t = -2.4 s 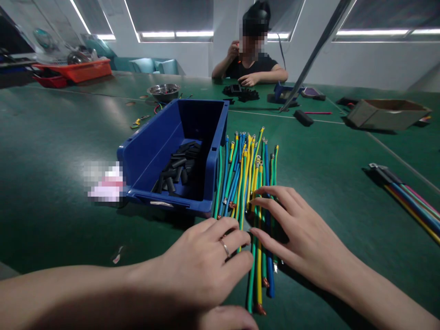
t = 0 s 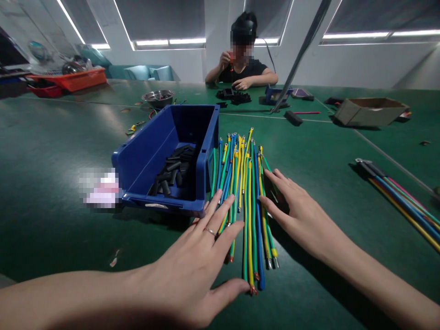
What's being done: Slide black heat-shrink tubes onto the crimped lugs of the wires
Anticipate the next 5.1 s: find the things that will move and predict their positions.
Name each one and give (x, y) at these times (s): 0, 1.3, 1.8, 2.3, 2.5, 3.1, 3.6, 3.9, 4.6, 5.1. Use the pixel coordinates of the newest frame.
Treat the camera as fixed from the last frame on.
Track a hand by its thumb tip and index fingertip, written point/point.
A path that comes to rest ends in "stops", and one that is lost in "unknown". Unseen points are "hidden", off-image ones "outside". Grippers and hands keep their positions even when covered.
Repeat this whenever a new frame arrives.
blue plastic bin: (170, 161) (168, 165) (168, 169) (165, 165) (165, 159) (150, 166) (170, 159) (167, 159) (165, 160) (170, 161)
bunch of colored wires: (245, 204) (247, 206) (246, 206) (246, 206) (246, 206) (246, 206) (245, 205) (242, 205) (236, 199) (236, 199)
left hand: (244, 288)/(244, 225) (257, 306)/(245, 217) (248, 294)/(243, 225) (218, 237)/(244, 229) (190, 178)/(198, 146) (193, 184)/(204, 169) (219, 184)/(226, 163) (221, 185)/(228, 163) (215, 188)/(220, 149) (194, 181)/(202, 189)
right hand: (262, 199)/(265, 172) (265, 197)/(264, 172) (263, 201)/(262, 175) (263, 200)/(260, 176) (263, 200)/(261, 176) (263, 201)/(261, 177) (268, 193)/(260, 172) (262, 191)/(252, 170) (322, 178)/(296, 166) (296, 189)/(294, 182)

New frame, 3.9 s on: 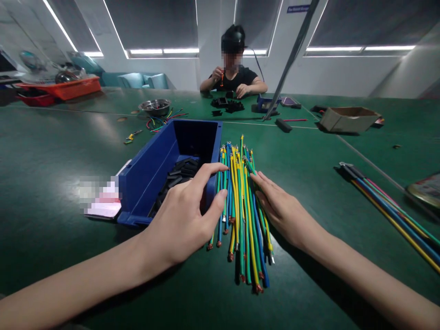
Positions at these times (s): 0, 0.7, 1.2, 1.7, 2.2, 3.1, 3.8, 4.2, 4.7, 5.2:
yellow-green wire with lug: hidden (287, 174) (294, 178) (287, 185) (287, 191) (295, 193) (279, 224) (273, 229) (271, 236) (269, 240)
black heat-shrink tube: hidden hidden hidden hidden hidden (185, 193) (208, 223) (222, 242) (220, 241) (222, 245)
left hand: (222, 192)/(228, 171) (217, 195)/(220, 159) (196, 189)/(203, 196) (198, 194)/(191, 204) (200, 199)/(197, 212) (186, 217)/(180, 197) (230, 261)/(222, 250) (230, 253)/(222, 241) (230, 253)/(224, 240) (229, 259)/(221, 248)
right hand: (258, 195)/(248, 176) (309, 182)/(287, 171) (287, 193)/(286, 186) (279, 205)/(280, 199) (280, 203)/(277, 198) (289, 209)/(290, 199) (277, 226)/(266, 221) (275, 235)/(266, 227) (275, 245)/(263, 234) (276, 248)/(261, 234)

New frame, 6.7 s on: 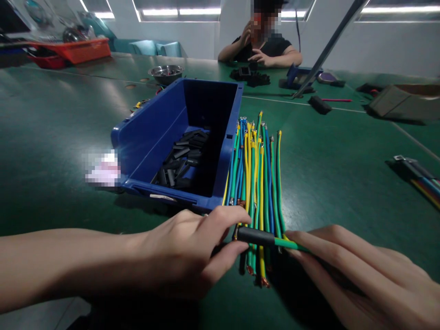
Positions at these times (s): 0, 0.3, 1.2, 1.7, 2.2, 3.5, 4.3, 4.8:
yellow-green wire with lug: (292, 246) (292, 245) (293, 248) (293, 247) (292, 243) (293, 241) (293, 240) (290, 235)
black heat-shrink tube: (256, 237) (258, 238) (262, 241) (266, 241) (265, 237) (270, 237) (269, 236) (268, 232)
left hand: (234, 241)/(246, 217) (240, 243)/(246, 227) (243, 246)/(249, 231) (251, 252)/(249, 224) (239, 234)/(240, 237) (238, 237)/(252, 227) (230, 239)/(250, 230) (238, 239)/(246, 231)
right hand: (300, 249)/(288, 238) (302, 247)/(289, 240) (305, 250)/(288, 241) (305, 250)/(289, 239) (302, 248)/(285, 235) (297, 249)/(283, 232) (310, 249)/(278, 232) (295, 245)/(281, 229)

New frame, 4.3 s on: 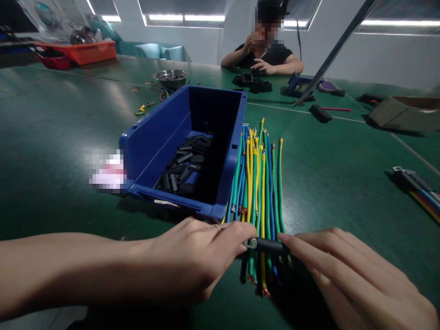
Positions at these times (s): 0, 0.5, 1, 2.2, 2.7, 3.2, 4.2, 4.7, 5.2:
left hand: (233, 247)/(252, 239) (240, 248)/(249, 240) (242, 252)/(251, 237) (238, 247)/(253, 232) (224, 248)/(251, 232) (228, 247)/(251, 233) (224, 244)/(250, 233) (233, 243)/(252, 236) (240, 244)/(247, 241)
right hand: (312, 260)/(280, 242) (297, 255)/(283, 239) (305, 269)/(294, 248) unknown

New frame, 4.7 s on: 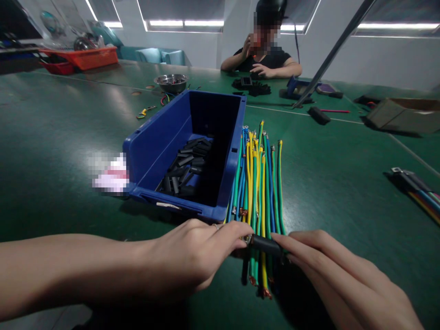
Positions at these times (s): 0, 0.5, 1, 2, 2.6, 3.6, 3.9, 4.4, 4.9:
yellow-green wire with lug: (290, 255) (290, 256) (290, 257) (289, 257) (285, 265) (288, 267) (289, 264) (288, 264) (292, 254)
black heat-shrink tube: (267, 246) (267, 246) (268, 247) (267, 249) (262, 257) (265, 261) (263, 259) (266, 262) (271, 253)
left hand: (234, 244)/(252, 237) (240, 245)/(248, 243) (243, 247)/(254, 238) (246, 253)/(252, 241) (248, 247)/(240, 273) (246, 252)/(233, 276) (246, 250)/(233, 277) (251, 253)/(231, 287) (253, 242)/(241, 271)
right hand: (303, 265)/(276, 244) (300, 272)/(271, 237) (309, 266)/(275, 243) (295, 267)/(271, 246) (285, 275)/(269, 242) (286, 273)/(270, 248) (295, 277)/(275, 242) (299, 269)/(290, 277) (304, 263)/(286, 250)

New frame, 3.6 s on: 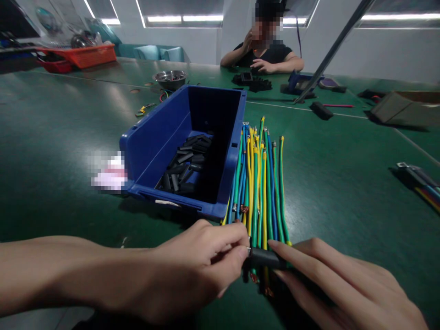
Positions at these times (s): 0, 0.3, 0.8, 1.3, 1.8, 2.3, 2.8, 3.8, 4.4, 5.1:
yellow-green wire with lug: (291, 265) (292, 262) (291, 262) (295, 252) (293, 249) (293, 251) (292, 252) (292, 247) (294, 248) (297, 246)
black heat-shrink tube: (267, 258) (265, 257) (268, 260) (273, 251) (270, 246) (270, 249) (270, 249) (270, 243) (273, 246) (274, 241)
left hand: (247, 250)/(234, 275) (247, 248)/(234, 275) (252, 251)/(232, 285) (254, 239)/(242, 270) (250, 242)/(238, 273) (249, 242)/(239, 279) (248, 247)/(244, 277) (249, 247)/(235, 271) (254, 246)/(244, 265) (248, 240)/(240, 266)
right hand: (288, 271)/(272, 246) (298, 275)/(277, 239) (302, 266)/(292, 275) (307, 260)/(289, 248) (300, 256)/(281, 239) (299, 261)/(281, 239) (299, 266)/(282, 242) (315, 267)/(286, 239) (315, 263)/(288, 245) (316, 264)/(292, 245)

